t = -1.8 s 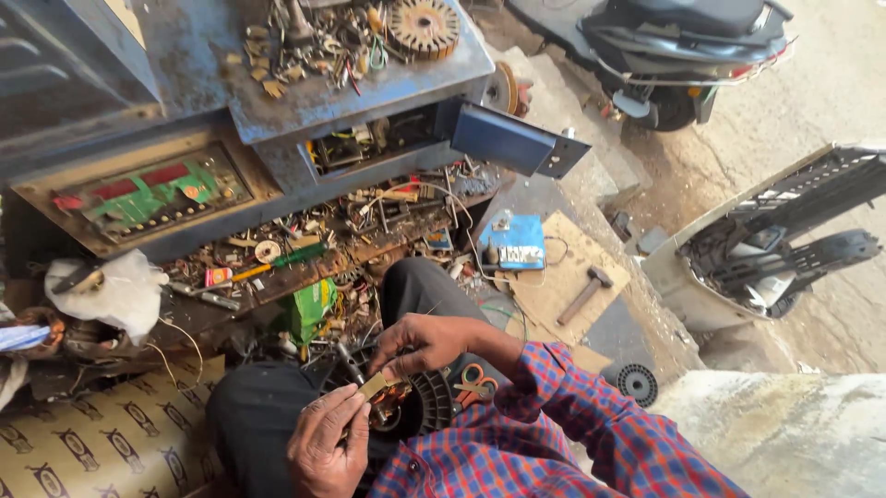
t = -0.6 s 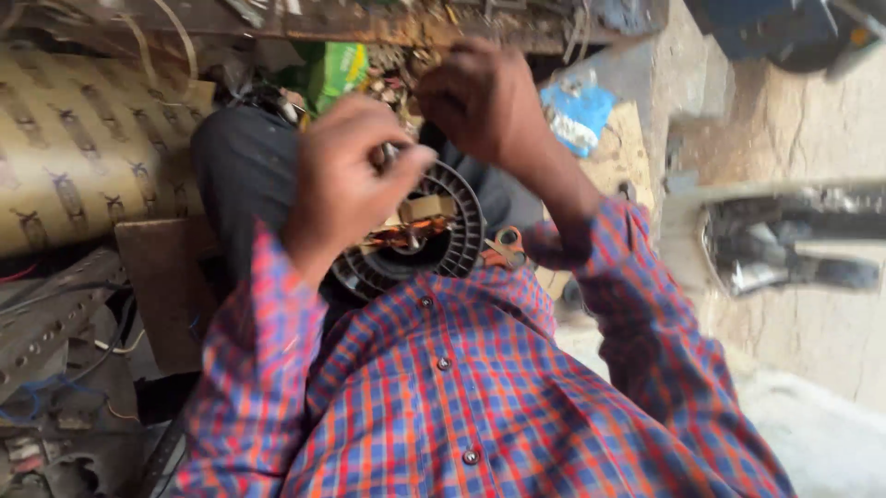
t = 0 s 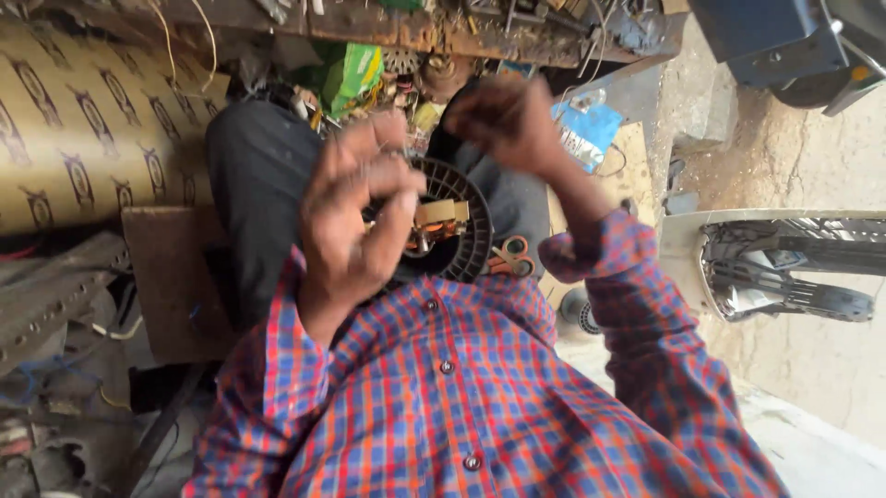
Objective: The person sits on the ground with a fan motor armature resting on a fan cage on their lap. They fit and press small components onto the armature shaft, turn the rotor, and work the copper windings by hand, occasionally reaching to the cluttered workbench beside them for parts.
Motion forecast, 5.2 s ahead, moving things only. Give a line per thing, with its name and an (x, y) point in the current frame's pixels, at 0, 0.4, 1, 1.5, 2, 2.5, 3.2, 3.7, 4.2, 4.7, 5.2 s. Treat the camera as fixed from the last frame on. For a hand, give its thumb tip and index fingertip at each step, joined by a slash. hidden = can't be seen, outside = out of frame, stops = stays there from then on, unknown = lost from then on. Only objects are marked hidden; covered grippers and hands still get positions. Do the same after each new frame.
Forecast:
thin copper wire strand: hidden hidden (429, 266) (436, 204) (442, 148) hidden hidden hidden hidden hidden (436, 171)
left hand: (414, 201)/(419, 186) (432, 252)/(430, 247) (429, 177)/(431, 164) (433, 171)/(420, 160) (409, 191)/(405, 184) (423, 251)/(430, 225) (426, 252)/(432, 245) (439, 228)/(441, 213) (423, 175)/(419, 168) (439, 169)/(424, 159) (408, 220)/(404, 213)
right hand: (452, 122)/(454, 112) (501, 235)/(493, 233) (468, 304)/(468, 296) (456, 159)/(457, 154) (463, 117)/(465, 110) (477, 182)/(474, 177) (462, 161)/(465, 152) (478, 248)/(483, 233) (462, 270)/(472, 271) (440, 155)/(442, 148) (447, 134)/(455, 126)

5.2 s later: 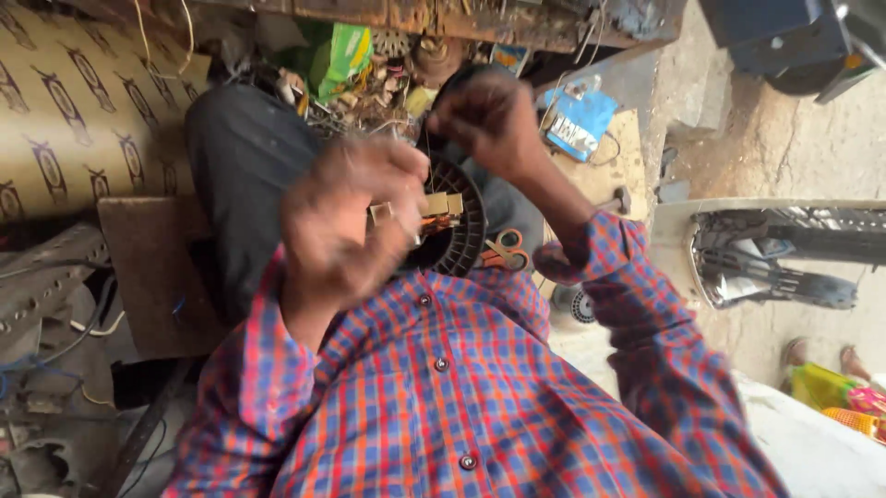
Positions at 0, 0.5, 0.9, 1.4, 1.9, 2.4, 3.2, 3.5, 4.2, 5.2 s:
fan motor armature with shaft and copper windings: (422, 212) (408, 217) (401, 219) (411, 216) (419, 209) (419, 211) (424, 208) (391, 218) (403, 215) (401, 216)
thin copper wire strand: (429, 159) hidden hidden hidden hidden hidden hidden hidden hidden (422, 255)
left hand: (401, 210)/(397, 203) (408, 237)/(418, 215) (424, 180)/(423, 167) (436, 171)/(415, 154) (403, 237)/(410, 224) (429, 222)/(428, 205) (415, 232)/(415, 216) (419, 182)/(415, 167) (406, 158)/(403, 145) (398, 184)/(406, 166)
right hand: (440, 120)/(448, 112) (473, 176)/(477, 171) (435, 247)/(445, 245) (439, 109)/(445, 107) (449, 140)/(447, 133) (471, 248)/(465, 233) (450, 134)/(449, 126) (438, 230)/(445, 224) (436, 260)/(434, 252) (458, 304)/(446, 292)

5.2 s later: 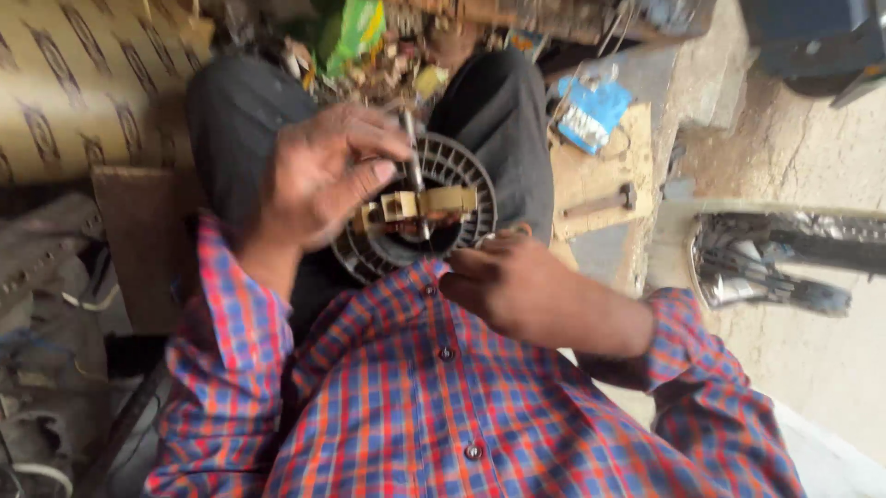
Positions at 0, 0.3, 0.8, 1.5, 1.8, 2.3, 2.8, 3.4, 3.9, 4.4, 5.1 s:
fan motor armature with shaft and copper windings: (417, 209) (433, 203) (435, 206) (418, 208) (420, 203) (436, 200) (419, 203) (425, 202) (399, 206) (432, 201) (424, 202)
left hand: (416, 175)/(425, 157) (428, 232)/(424, 225) (438, 232)/(437, 219) (430, 231)/(440, 217) (448, 135)/(431, 120) (434, 218)/(431, 205) (434, 230)/(435, 223) (441, 207)/(441, 184) (447, 160)/(443, 140) (445, 149)/(434, 140) (458, 141)/(440, 128)
right hand: (468, 302)/(456, 289) (458, 125)/(467, 117) (487, 251)/(480, 231) (490, 203)/(488, 195) (462, 110)/(465, 109) (466, 110)/(470, 104) (485, 174)/(484, 164) (483, 256)/(475, 244) (456, 188)/(453, 186) (470, 83)/(468, 85) (468, 82)/(476, 84)

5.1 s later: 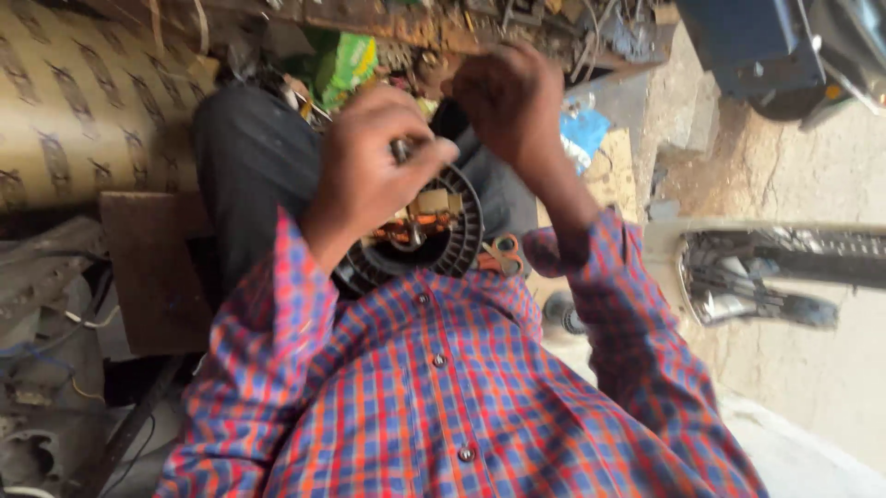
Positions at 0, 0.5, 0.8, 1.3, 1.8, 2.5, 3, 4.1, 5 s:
fan motor armature with shaft and copper windings: (414, 216) (421, 213) (394, 220) (423, 213) (420, 215) (425, 210) (415, 213) (399, 217) (409, 212)
left hand: (444, 158)/(428, 147) (416, 246)/(423, 239) (436, 176)/(428, 161) (424, 176)/(413, 168) (419, 239)/(422, 233) (412, 233)/(419, 213) (431, 231)/(432, 219) (422, 190)/(418, 175) (412, 235)/(412, 227)
right hand: (453, 108)/(461, 109) (454, 154)/(456, 144) (441, 217)/(445, 208) (444, 109)/(452, 100) (462, 163)/(466, 153) (451, 141)/(452, 135) (476, 221)/(486, 215) (442, 254)/(434, 248) (473, 184)/(471, 174)

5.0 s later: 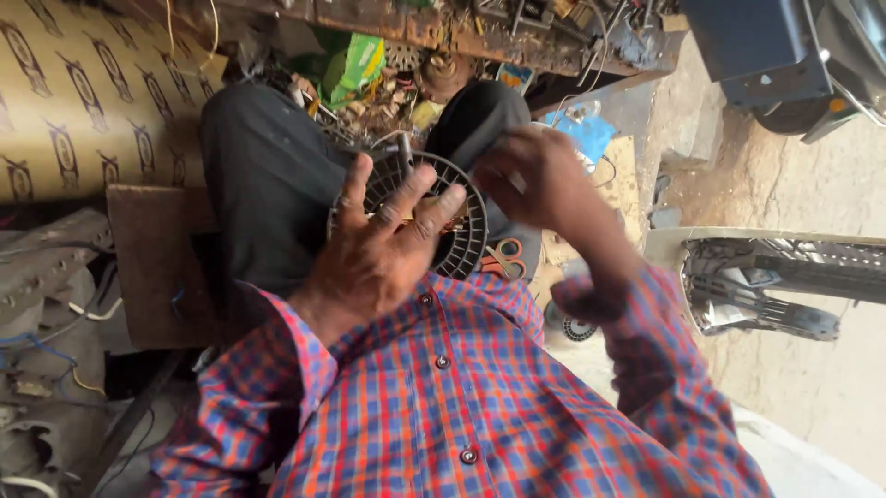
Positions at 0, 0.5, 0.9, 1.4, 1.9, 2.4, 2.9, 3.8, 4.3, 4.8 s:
orange-handled scissors: (503, 260) (503, 260) (503, 260) (503, 260) (511, 271) (520, 282) (528, 292) (623, 27) hidden hidden
thin copper wire strand: hidden hidden (451, 170) (475, 149) stops
left hand: (419, 238)/(419, 229) (441, 195)/(442, 185) (363, 217)/(362, 204) (330, 180)/(305, 141) (327, 181)/(302, 141) (332, 178)/(311, 137) (323, 180)/(300, 144) (323, 181)/(300, 141) (319, 182)/(296, 145) (357, 214)/(346, 180)
right hand: (480, 189)/(479, 178) (447, 291)/(446, 284) (465, 139)/(463, 136) (498, 233)/(514, 201) (475, 207)/(498, 181) (458, 264)/(466, 237) (528, 279)/(529, 260) (610, 61)/(636, 19) unknown

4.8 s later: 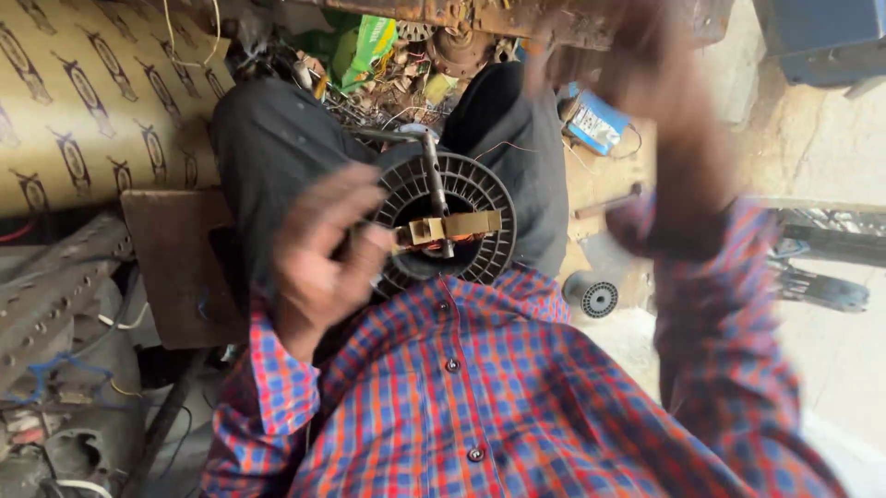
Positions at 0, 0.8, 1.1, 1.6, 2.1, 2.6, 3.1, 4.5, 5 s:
left hand: (384, 225)/(370, 190) (448, 247)/(454, 230) (453, 239)/(443, 239) (445, 227)/(458, 213) (461, 179)/(456, 166) (457, 172)/(442, 162) (439, 182)/(433, 173) (459, 168)/(439, 154) (448, 240)/(455, 224)
right hand: (519, 124)/(510, 89) (525, 249)/(524, 247) (483, 134)/(481, 131) (514, 238)/(510, 226) (480, 261)/(486, 259) (489, 144)/(491, 137) (483, 120)/(484, 113) (480, 119)/(482, 117) (487, 144)/(490, 140)

